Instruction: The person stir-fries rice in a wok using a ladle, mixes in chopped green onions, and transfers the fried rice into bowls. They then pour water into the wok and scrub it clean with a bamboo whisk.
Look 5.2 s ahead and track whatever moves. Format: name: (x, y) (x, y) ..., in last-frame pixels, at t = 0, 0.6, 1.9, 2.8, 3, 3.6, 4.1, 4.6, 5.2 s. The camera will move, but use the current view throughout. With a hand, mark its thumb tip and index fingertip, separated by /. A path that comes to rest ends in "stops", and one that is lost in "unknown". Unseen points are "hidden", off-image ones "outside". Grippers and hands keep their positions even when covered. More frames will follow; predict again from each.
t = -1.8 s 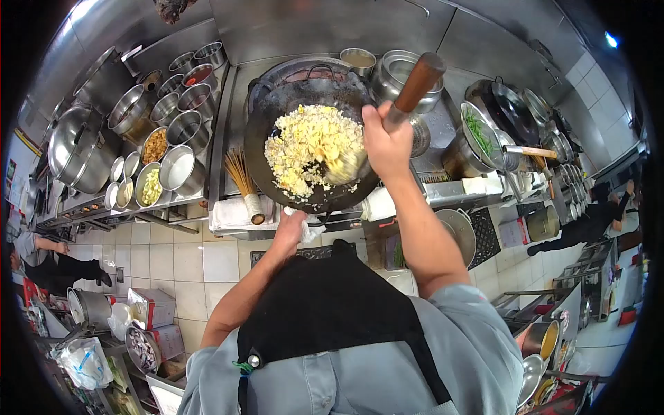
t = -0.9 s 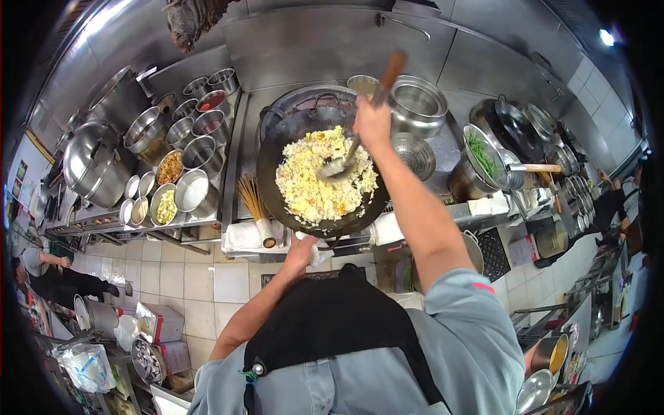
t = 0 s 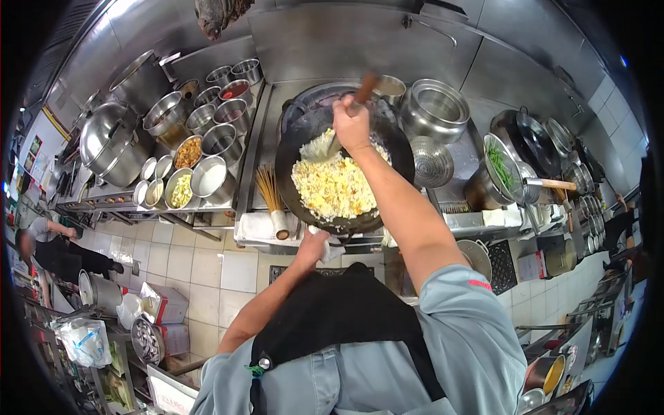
large black wok: (344, 168) (345, 170) (342, 168) (346, 145) (344, 128) stops
metal ladle with wooden handle: (341, 127) (345, 176) (405, 176) (379, 186) (362, 182) (364, 160) stops
white cloth: (329, 247) (331, 246) (332, 248) (330, 219) (327, 188) (286, 187) (255, 221) stops
left hand: (327, 234)/(325, 226) (328, 235)/(325, 228) (329, 234)/(329, 229) (332, 202)/(335, 202) (327, 172)/(329, 175) (275, 173)/(287, 172) (255, 211)/(254, 211) (251, 212)/(249, 214) (252, 212)/(248, 216)
right hand: (336, 98)/(341, 111) (319, 172)/(331, 181) (399, 159)/(407, 175) (386, 183)/(390, 184) (369, 231)/(374, 231) (387, 279)/(390, 278) (384, 277)/(389, 275) (388, 272)/(386, 268) (408, 226)/(408, 235)

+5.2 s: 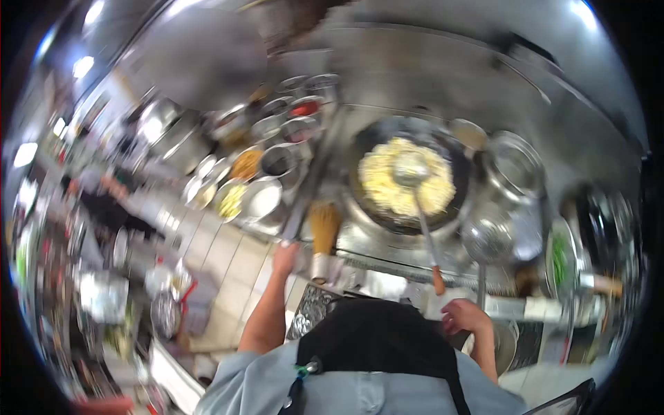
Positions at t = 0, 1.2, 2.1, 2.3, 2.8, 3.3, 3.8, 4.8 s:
metal ladle with wooden handle: (424, 226) (442, 225) (448, 236) (444, 213) (447, 203) (444, 184) (417, 234) (444, 255)
white cloth: (296, 252) (281, 260) (315, 253) (369, 250) (396, 242) (391, 241) (392, 240) (392, 250)
left hand: (297, 245)/(293, 245) (300, 248)/(284, 237) (307, 235)/(318, 235) (361, 230)/(374, 235) (394, 220)/(394, 224) (389, 220)/(395, 222) (394, 218)/(400, 221) (392, 233)/(395, 234)
right hand: (445, 308)/(443, 316) (477, 254)/(470, 229) (464, 276)/(467, 254) (447, 251)/(449, 235) (452, 223)/(451, 223) (442, 201)/(442, 203) (432, 270)/(434, 260) (460, 284)/(459, 279)

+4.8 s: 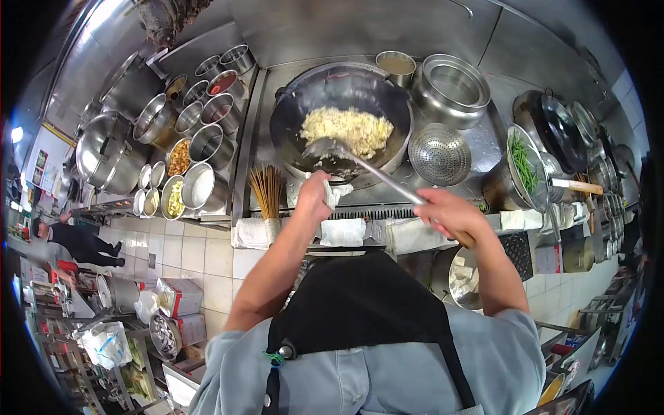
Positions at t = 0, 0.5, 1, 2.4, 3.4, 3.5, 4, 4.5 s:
metal ladle with wooden handle: (390, 183) (396, 174) (384, 189) (398, 203) (390, 162) (387, 163) (389, 103) (367, 82)
white cloth: (335, 193) (336, 193) (337, 182) (335, 197) (333, 193) (333, 180) (249, 223) (251, 225)
left hand: (329, 175)/(334, 175) (330, 179)/(333, 178) (331, 167)/(336, 169) (332, 181)/(338, 178) (325, 177)/(329, 178) (325, 163)/(327, 167) (245, 204)/(243, 204) (255, 214)/(246, 218)
right hand: (415, 208)/(414, 204) (416, 206)/(416, 205) (401, 230)/(400, 223) (423, 240)/(422, 239) (415, 192)/(400, 190) (411, 183)/(399, 182) (401, 78)/(397, 92) (369, 42)/(374, 56)

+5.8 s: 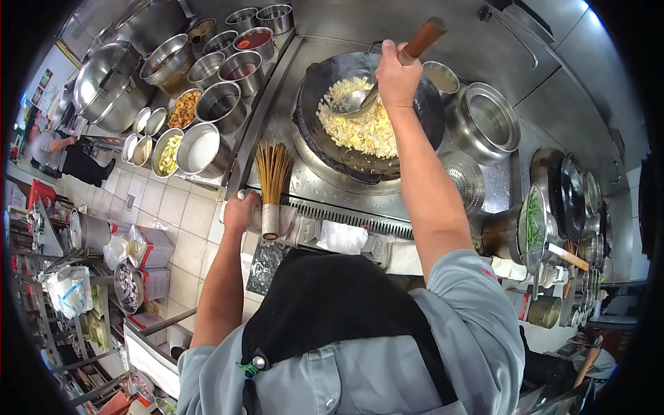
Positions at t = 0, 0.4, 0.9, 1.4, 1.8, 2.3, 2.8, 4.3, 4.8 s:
large black wok: (369, 116) (369, 116) (369, 116) (369, 116) (374, 118) (372, 149) (358, 189) (360, 182) (361, 182)
metal ladle with wooden handle: (382, 81) (387, 91) (408, 138) (436, 123) (442, 145) (416, 220) (372, 255) (429, 211) (388, 210)
white cloth: (249, 205) (249, 203) (275, 196) (363, 190) (362, 190) (334, 233) (322, 270) (322, 265) (318, 265)
left hand: (254, 194)/(243, 196) (255, 190)/(240, 196) (264, 178)/(275, 177) (363, 168)/(370, 174) (362, 171)/(364, 172) (338, 215)/(342, 215) (325, 254)/(328, 254) (325, 257)/(326, 246) (325, 256)/(324, 243)
right hand: (386, 45)/(392, 64) (379, 53)/(386, 75) (408, 116)/(411, 134) (443, 89)/(444, 110) (438, 112)/(441, 138) (425, 196)/(424, 217) (371, 224)/(377, 247) (473, 149)/(470, 172) (399, 169)/(401, 198)

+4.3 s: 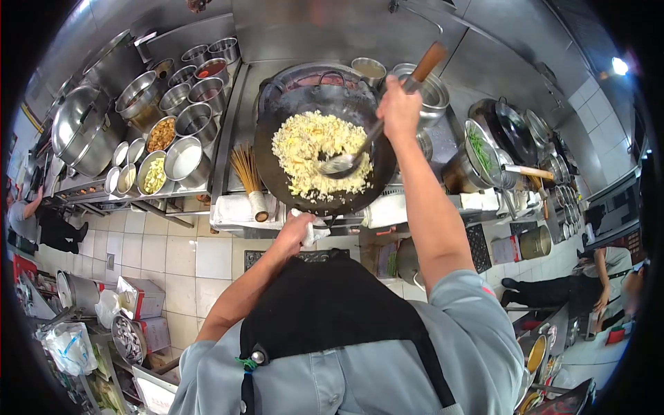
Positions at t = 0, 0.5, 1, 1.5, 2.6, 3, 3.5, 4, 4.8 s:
metal ladle with wooden handle: (379, 127) (349, 122) (360, 106) (337, 97) (355, 140) (361, 152) (386, 174) (373, 140) (350, 100)
right hand: (391, 76)/(394, 91) (347, 93)/(355, 111) (360, 59)/(362, 74) (341, 63)/(345, 77) (361, 115)/(368, 130) (366, 113)/(372, 132) (390, 153)/(396, 168) (380, 101)/(386, 117) (361, 64)/(360, 79)

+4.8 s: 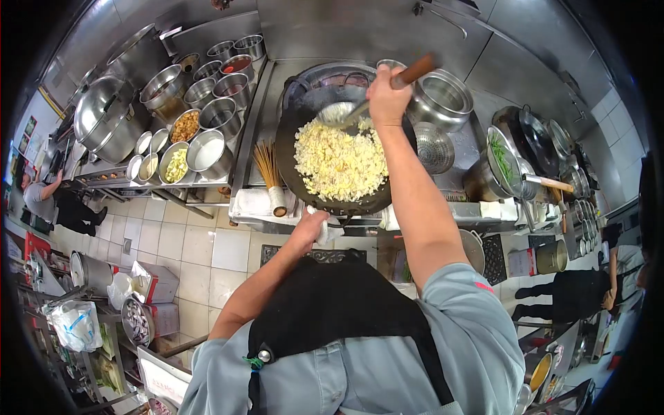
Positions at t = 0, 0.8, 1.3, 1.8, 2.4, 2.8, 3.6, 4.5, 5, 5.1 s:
large black wok: (345, 150) (346, 151) (344, 153) (344, 151) (344, 149) (343, 150) (348, 151) (347, 148) (355, 108) (352, 103)
metal ladle with wooden handle: (371, 101) (364, 139) (386, 165) (402, 172) (395, 141) (380, 110) (362, 123) (386, 176) (372, 161) (366, 153)
white cloth: (327, 229) (329, 230) (328, 230) (329, 230) (330, 230) (331, 230) (330, 229) (335, 233) (338, 172) (338, 164)
left hand: (326, 216)/(324, 208) (322, 216)/(324, 210) (326, 214)/(324, 207) (326, 215)/(328, 209) (329, 218)/(326, 211) (329, 217)/(325, 208) (329, 215)/(327, 209) (334, 217)/(343, 217) (337, 155)/(341, 156) (336, 147)/(339, 149)
right hand: (383, 65)/(381, 81) (368, 114)/(372, 127) (383, 141)/(389, 159) (415, 149)/(416, 165) (409, 104)/(411, 120) (383, 76)/(386, 91) (353, 97)/(362, 116) (399, 162)/(398, 174) (370, 205)/(377, 194) (370, 217)/(375, 207)

